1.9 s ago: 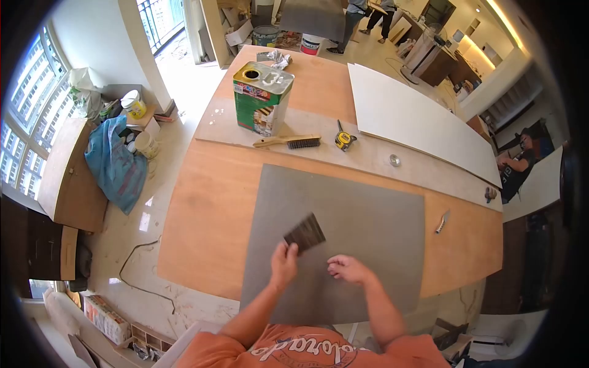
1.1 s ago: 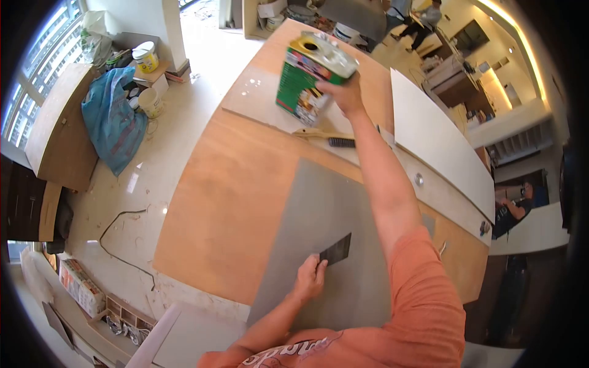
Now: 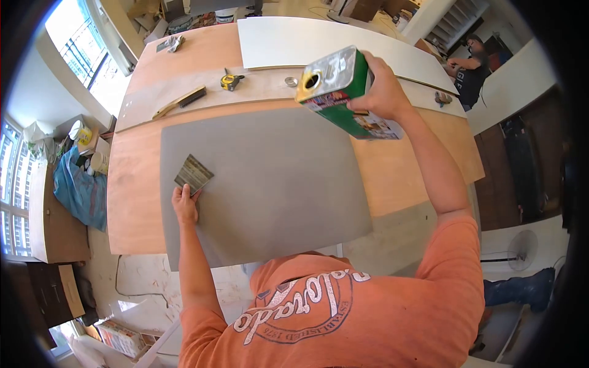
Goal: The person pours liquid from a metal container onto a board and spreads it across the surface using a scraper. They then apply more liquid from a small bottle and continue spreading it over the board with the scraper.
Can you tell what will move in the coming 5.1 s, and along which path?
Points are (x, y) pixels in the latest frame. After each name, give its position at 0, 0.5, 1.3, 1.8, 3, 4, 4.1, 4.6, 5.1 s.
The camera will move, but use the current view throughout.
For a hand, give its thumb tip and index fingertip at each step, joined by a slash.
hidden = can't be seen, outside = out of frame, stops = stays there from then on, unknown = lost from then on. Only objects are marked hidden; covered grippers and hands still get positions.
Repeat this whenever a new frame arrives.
green metal can of contact cement: (348, 95) (371, 121) (369, 120) (376, 123) (419, 144) stops
flat dark scraper: (193, 175) (190, 172) (248, 137) (335, 118) (302, 142) hidden hidden (315, 134) (317, 132)
left hand: (185, 183)/(188, 188) (182, 182)/(183, 184) (243, 142)/(240, 132) (307, 125)/(332, 119) (294, 146)/(293, 143) (308, 140)/(303, 138) (318, 133)/(314, 131) (307, 138)/(303, 138) (315, 135)/(309, 137)
right hand: (352, 101)/(362, 52) (379, 132)/(386, 83) (381, 134)/(390, 84) (392, 139)/(402, 96) (419, 160)/(435, 160) (318, 231)/(308, 201) (318, 231)/(307, 201) (318, 225)/(309, 200) (318, 226)/(309, 200)

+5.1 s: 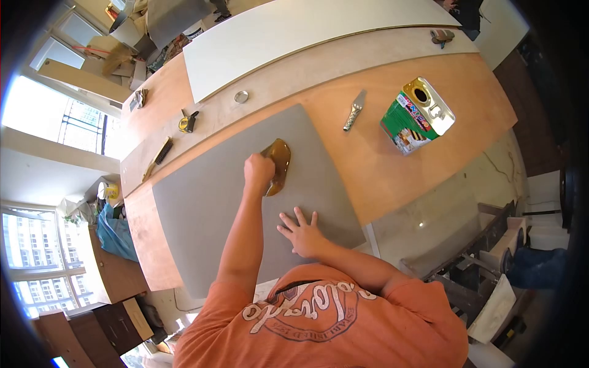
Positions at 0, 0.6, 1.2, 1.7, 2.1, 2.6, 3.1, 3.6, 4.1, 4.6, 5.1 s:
flat dark scraper: (269, 153) (294, 124) (293, 127) (243, 130) (259, 128) (264, 125) (288, 124) (312, 123) (237, 142) (230, 144) (224, 153)
left hand: (265, 159)/(263, 161) (285, 126)/(293, 124) (283, 120)/(294, 121) (230, 135)/(237, 132) (250, 131)/(251, 130) (256, 135)/(261, 128) (286, 124)/(288, 123) (303, 130)/(305, 126) (222, 152)/(230, 147) (224, 152)/(228, 149) (216, 162)/(222, 159)

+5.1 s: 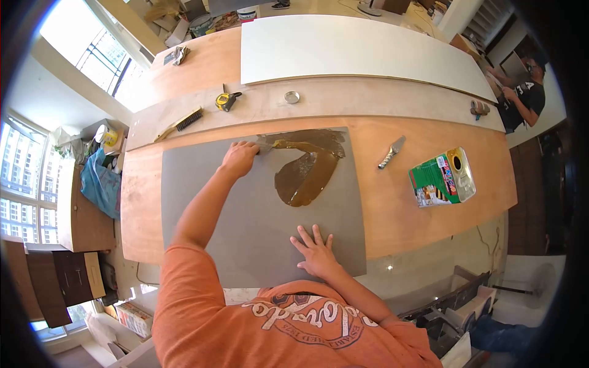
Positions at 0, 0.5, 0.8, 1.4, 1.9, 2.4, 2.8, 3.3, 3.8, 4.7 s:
flat dark scraper: (261, 147) (246, 143) (237, 147) (276, 149) (307, 152) (233, 135) (250, 146) (227, 145) (212, 154) (204, 151)
left hand: (250, 153)/(256, 152) (237, 149)/(241, 147) (231, 157)/(237, 151) (335, 156)/(333, 157) (303, 148)/(304, 150) (221, 140)/(227, 137) (240, 147)/(244, 146) (214, 147)/(221, 144) (198, 162)/(207, 154) (193, 158)/(201, 154)

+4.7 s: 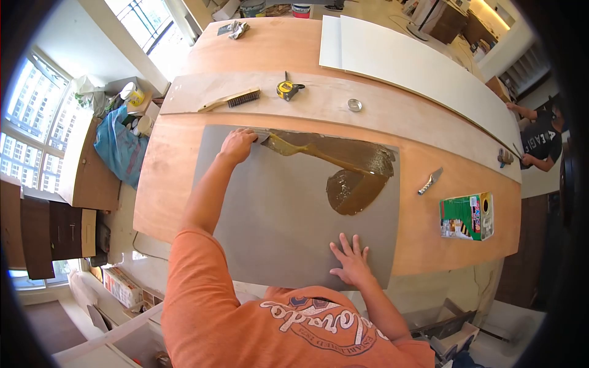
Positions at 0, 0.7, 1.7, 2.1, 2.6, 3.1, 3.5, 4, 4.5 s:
flat dark scraper: (260, 136) (273, 143) (390, 158) (402, 146) (406, 159) (402, 166) (401, 168) (313, 169) (387, 151)
left hand: (247, 141)/(255, 138) (256, 144)/(265, 141) (392, 149)/(386, 149) (401, 151)/(394, 147) (403, 161)/(400, 156) (397, 166)/(397, 163) (398, 161)/(402, 164) (303, 170)/(307, 166) (385, 154)/(383, 150)
right hand: (333, 272)/(333, 245) (333, 272)/(333, 246) (341, 263)/(336, 245) (339, 262)/(335, 245) (339, 262)/(335, 245) (341, 263)/(338, 246) (338, 268)/(337, 246) stops

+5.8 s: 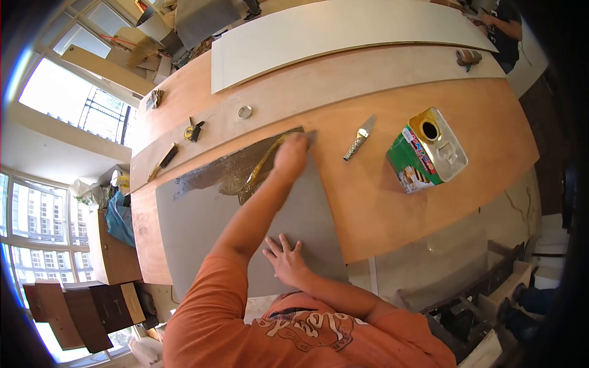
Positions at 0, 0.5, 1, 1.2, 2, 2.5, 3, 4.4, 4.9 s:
flat dark scraper: (309, 137) (301, 133) (291, 140) (300, 147) (237, 168) (315, 170) (324, 179) (302, 173) (293, 158)
left hand: (302, 149)/(303, 144) (292, 138)/(293, 137) (284, 145)/(291, 139) (290, 145)/(297, 143) (232, 173)/(232, 169) (303, 179)/(307, 175) (309, 183)/(311, 182) (294, 164)/(300, 163) (291, 151)/(298, 152)

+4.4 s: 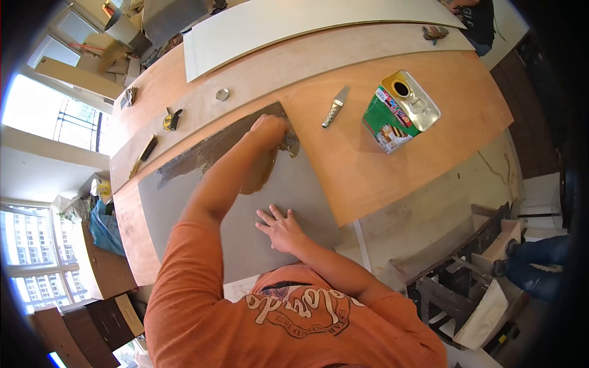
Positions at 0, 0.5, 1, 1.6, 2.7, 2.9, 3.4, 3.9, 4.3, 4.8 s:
flat dark scraper: (284, 143) (274, 130) (233, 157) (221, 164) (302, 169) (296, 191) (309, 146) (321, 153) (309, 160) (320, 140)
left hand: (276, 135)/(282, 133) (272, 124)/(279, 124) (222, 154)/(231, 153) (213, 168)/(215, 166) (293, 171)/(300, 165) (284, 202)/(294, 191) (297, 140)/(301, 139) (317, 144)/(316, 145) (303, 155)/(308, 155) (321, 129)/(322, 129)
right hand: (276, 246)/(259, 224) (274, 243)/(259, 224) (274, 246)/(257, 224) (271, 248)/(258, 225) (268, 237)/(259, 223) (268, 237)/(264, 223) stops

